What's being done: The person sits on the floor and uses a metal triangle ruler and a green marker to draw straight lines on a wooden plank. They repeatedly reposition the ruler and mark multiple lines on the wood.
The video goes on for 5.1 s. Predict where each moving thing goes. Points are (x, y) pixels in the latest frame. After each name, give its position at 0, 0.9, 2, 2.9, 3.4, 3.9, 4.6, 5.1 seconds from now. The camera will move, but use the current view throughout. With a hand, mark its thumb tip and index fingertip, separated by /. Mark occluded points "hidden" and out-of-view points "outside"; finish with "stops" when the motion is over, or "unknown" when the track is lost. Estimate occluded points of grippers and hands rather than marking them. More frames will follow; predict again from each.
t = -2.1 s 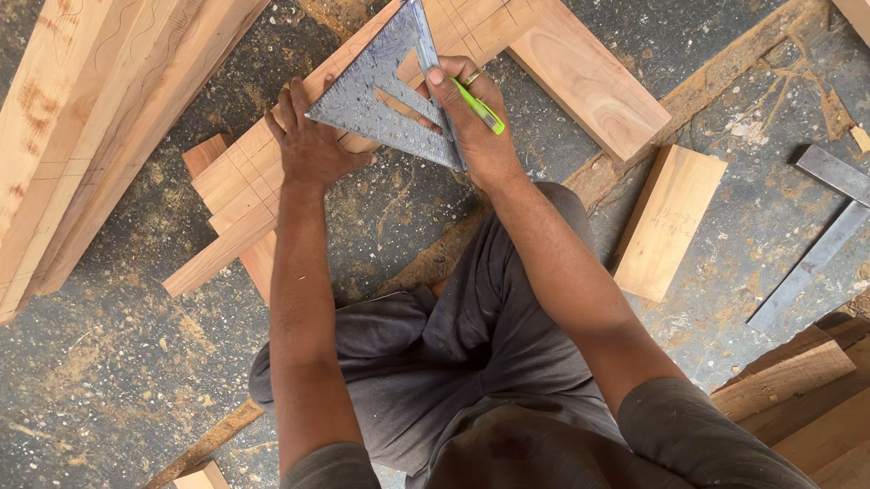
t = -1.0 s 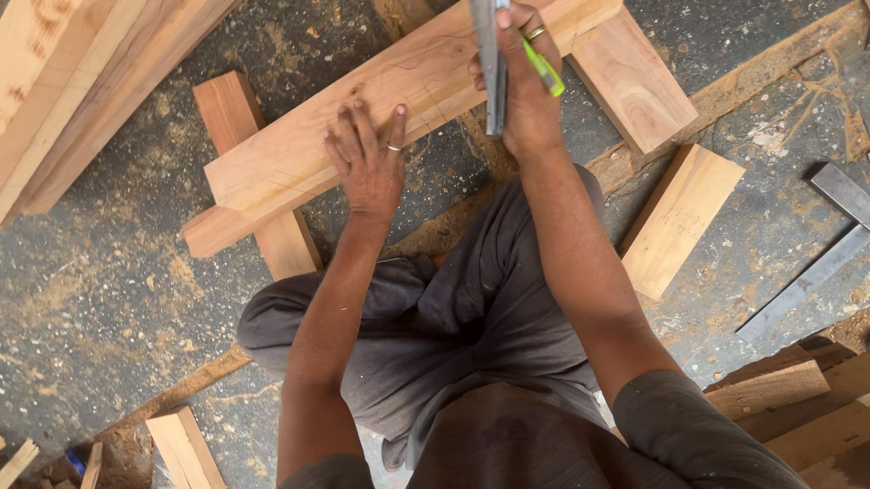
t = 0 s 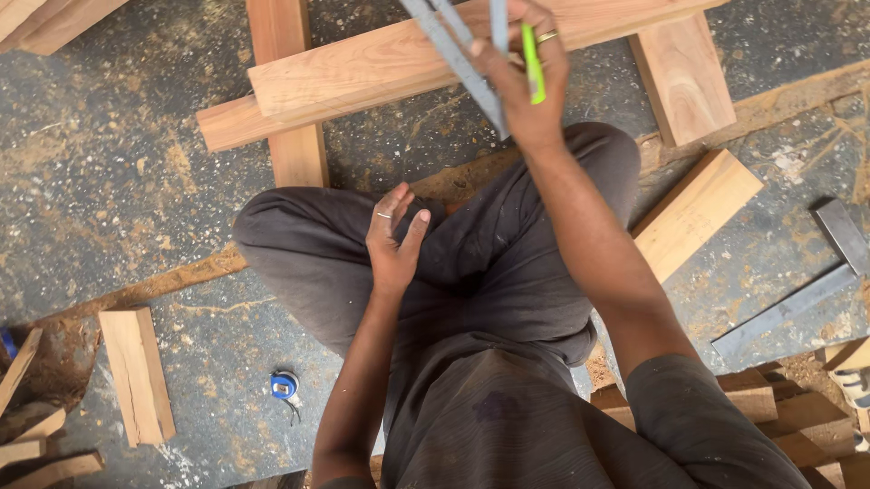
metal triangle ruler: (465, 41) (347, 103) (329, 103) (350, 100) (355, 96) (366, 94) (426, 48) (368, 68)
green marker: (533, 64) (633, 7) hidden (627, 12) outside outside (544, 19) (501, 24)
wooden plank with pencil markings: (455, 48) (455, 48) (462, 52) (455, 56) (463, 50) (471, 43) (480, 49) (458, 52)
left hand: (426, 212)/(404, 183) (357, 177)/(338, 172) (340, 160)/(320, 166) (364, 165)/(383, 160) (361, 163)/(384, 160) (371, 150)/(393, 154) (449, 82)/(482, 85) (379, 89)/(411, 100)
right hand: (477, 46)/(498, 12) outside outside outside unknown

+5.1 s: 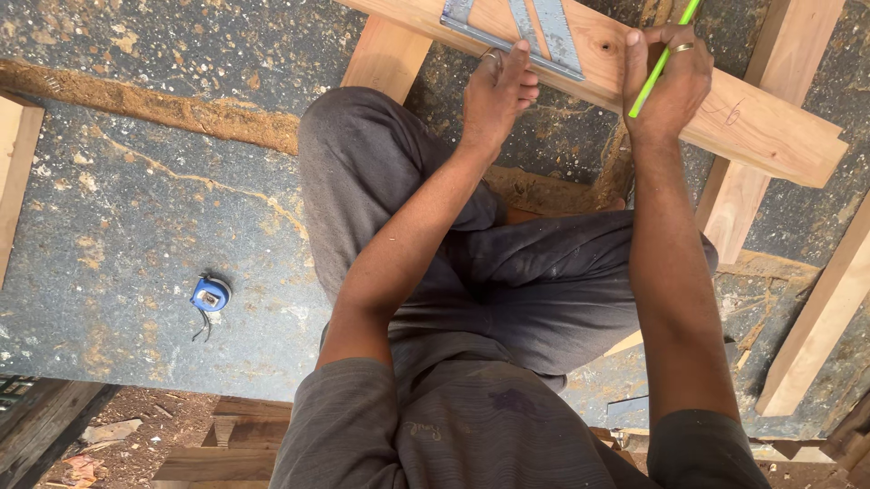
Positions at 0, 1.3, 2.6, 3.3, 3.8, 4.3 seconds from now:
metal triangle ruler: (517, 20) (659, 73) (608, 61) (611, 69) (622, 63) (621, 54)
green marker: (662, 61) (738, 128) (675, 104) (671, 112) (664, 112) (789, 34)
wooden plank with pencil markings: (612, 61) (650, 75) stops
left hand: (521, 47)/(526, 74) (573, 63)/(581, 84) (560, 64)/(566, 74) (556, 66)/(563, 73) (616, 96)/(629, 68) (609, 91)/(626, 70)
right hand: (638, 40)/(649, 45) (683, 110)/(708, 99) (626, 103)/(643, 88) (625, 99)/(643, 85) (620, 105)/(637, 89) (679, 26)/(662, 48)

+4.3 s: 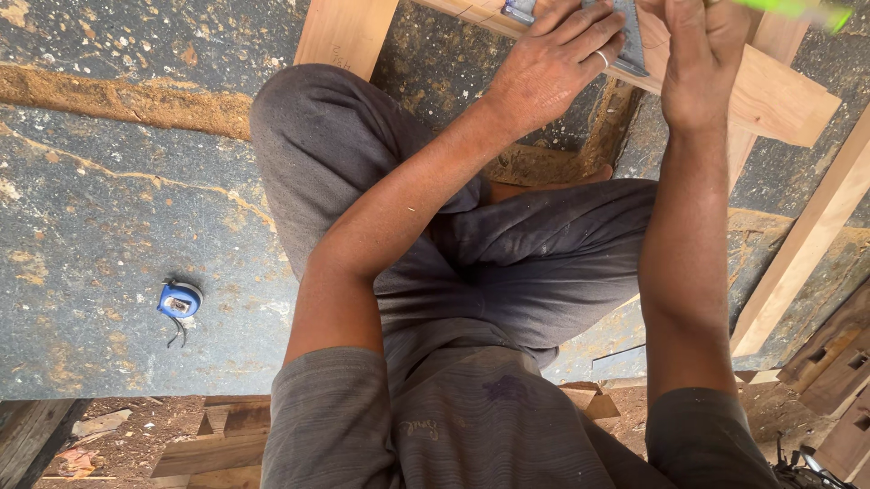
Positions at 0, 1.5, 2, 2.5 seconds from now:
metal triangle ruler: (609, 20) outside outside (594, 3)
green marker: (795, 7) outside outside outside
right hand: outside/(658, 16) outside outside outside

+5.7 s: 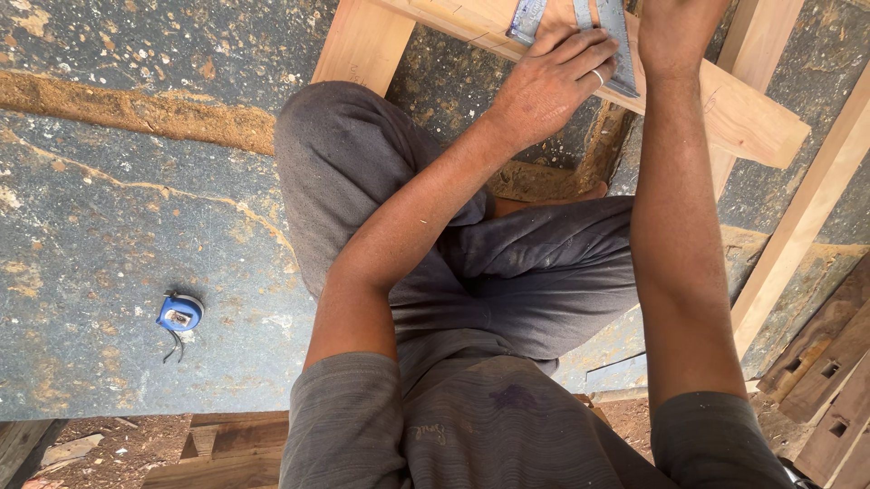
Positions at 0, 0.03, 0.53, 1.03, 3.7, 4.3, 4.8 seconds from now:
metal triangle ruler: (582, 20) (582, 17) (563, 12) (562, 18) outside outside (547, 11)
green marker: hidden hidden (635, 30) (628, 35) hidden (606, 3) (606, 7)
left hand: (592, 82)/(605, 65) (591, 82)/(604, 64) (570, 69)/(580, 52) (567, 58)/(574, 46) (558, 60)/(569, 45) (553, 49)/(559, 44) (554, 44)/(554, 40)

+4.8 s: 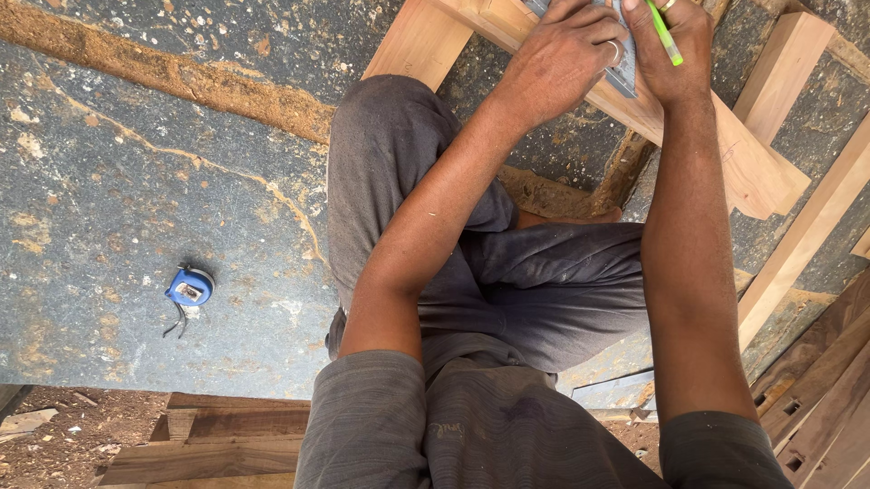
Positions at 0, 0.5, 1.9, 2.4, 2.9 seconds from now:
metal triangle ruler: (608, 27) (611, 34) outside (583, 2) (572, 8)
left hand: (609, 60)/(609, 56) (606, 63)/(608, 58) (603, 62)/(612, 55) (601, 76)/(610, 65) (578, 87)/(588, 77)
right hand: (633, 4)/(627, 15) (633, 6)/(628, 19) outside unknown

